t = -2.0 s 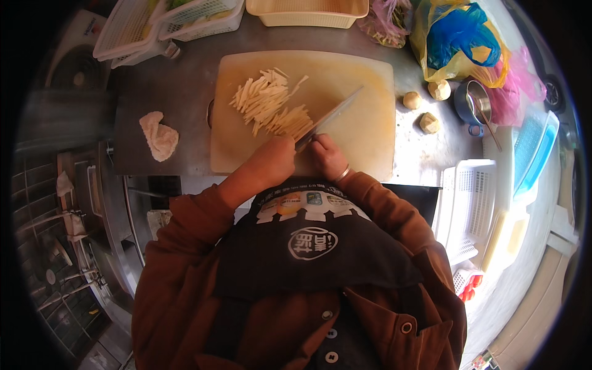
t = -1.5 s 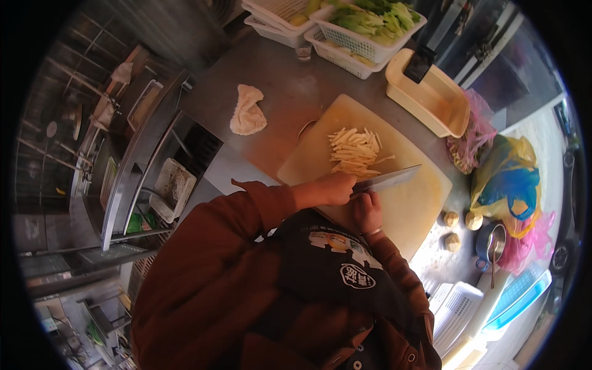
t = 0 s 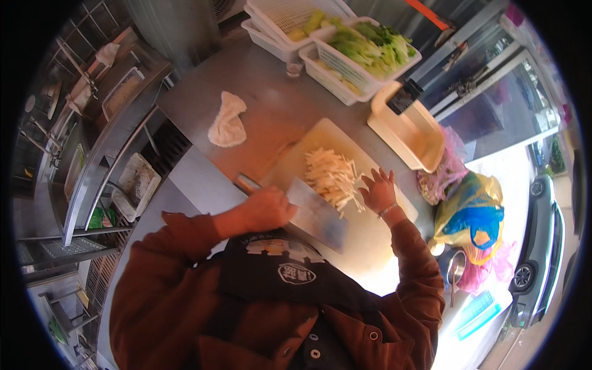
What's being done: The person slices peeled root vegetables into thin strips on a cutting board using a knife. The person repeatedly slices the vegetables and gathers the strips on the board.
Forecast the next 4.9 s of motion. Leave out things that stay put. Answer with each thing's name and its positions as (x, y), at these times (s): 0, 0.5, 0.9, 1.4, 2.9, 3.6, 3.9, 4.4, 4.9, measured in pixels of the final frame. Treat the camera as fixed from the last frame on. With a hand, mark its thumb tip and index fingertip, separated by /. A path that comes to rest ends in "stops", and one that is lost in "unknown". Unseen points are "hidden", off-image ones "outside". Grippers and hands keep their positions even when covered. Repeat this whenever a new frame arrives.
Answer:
steel cleaver: (310, 213) (325, 221) (335, 226) (319, 225) (346, 198) (336, 201) (326, 208) (277, 179) (272, 172)
left hand: (284, 212)/(280, 211) (274, 216)/(279, 210) (269, 210)/(276, 204) (279, 219)/(278, 213) (314, 216)/(305, 216) (296, 199)/(296, 195) (279, 206)/(278, 208) (223, 188)/(222, 187) (224, 188)/(222, 186)
right hand: (356, 182)/(358, 162) (213, 134)/(215, 119) (215, 127)/(218, 116) (402, 134)/(404, 115) (449, 221)/(449, 210) (326, 233)/(330, 198) (300, 221)/(308, 188) (361, 188)/(378, 183) (356, 198)/(366, 191)

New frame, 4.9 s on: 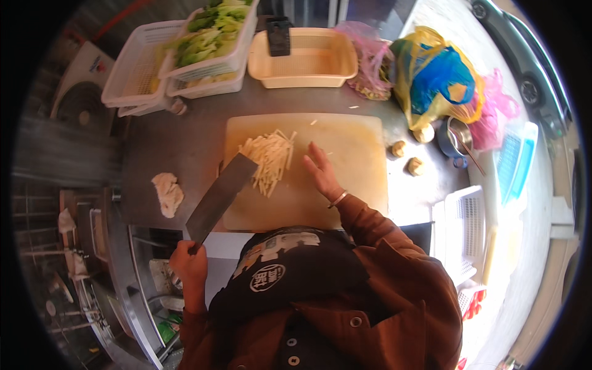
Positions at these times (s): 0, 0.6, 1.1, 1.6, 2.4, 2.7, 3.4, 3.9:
steel cleaver: (218, 202) (241, 210) (253, 214) (267, 208) (306, 180) (269, 163) (297, 177) (301, 177)
peeled round root vegetable: (399, 149) (399, 149) (399, 149) (399, 149) (399, 149) (399, 149) (347, 174) (299, 203)
left hand: (197, 244)/(193, 245) (223, 251)/(218, 254) (232, 256)/(227, 259) (236, 248)/(230, 248) (279, 207)/(273, 207) (253, 201)/(246, 204) (271, 208)/(265, 208) (279, 212)/(274, 207)
right hand: (308, 156)/(315, 141) (330, 211)/(331, 185) (308, 60)/(287, 45) (308, 48)/(286, 37) (331, 137)/(340, 107) (360, 179)/(369, 160) (341, 178)/(348, 158) (303, 212)/(302, 195)

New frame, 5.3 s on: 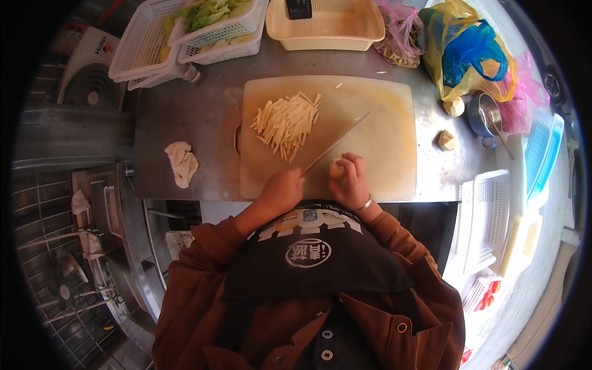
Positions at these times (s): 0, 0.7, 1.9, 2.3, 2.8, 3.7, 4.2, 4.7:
steel cleaver: (331, 148) (332, 146) (341, 156) (340, 157) (350, 156) (354, 156) (357, 155) (361, 153)
left hand: (302, 180)/(295, 180) (302, 180)/(296, 181) (307, 186)/(301, 186) (309, 185)/(300, 184) (312, 186)/(300, 186) (318, 183)/(306, 186) (320, 183)/(307, 186) (325, 179)/(315, 181)
right hand: (335, 179)/(339, 159) (348, 178)/(353, 166) (336, 178)/(338, 170) stops

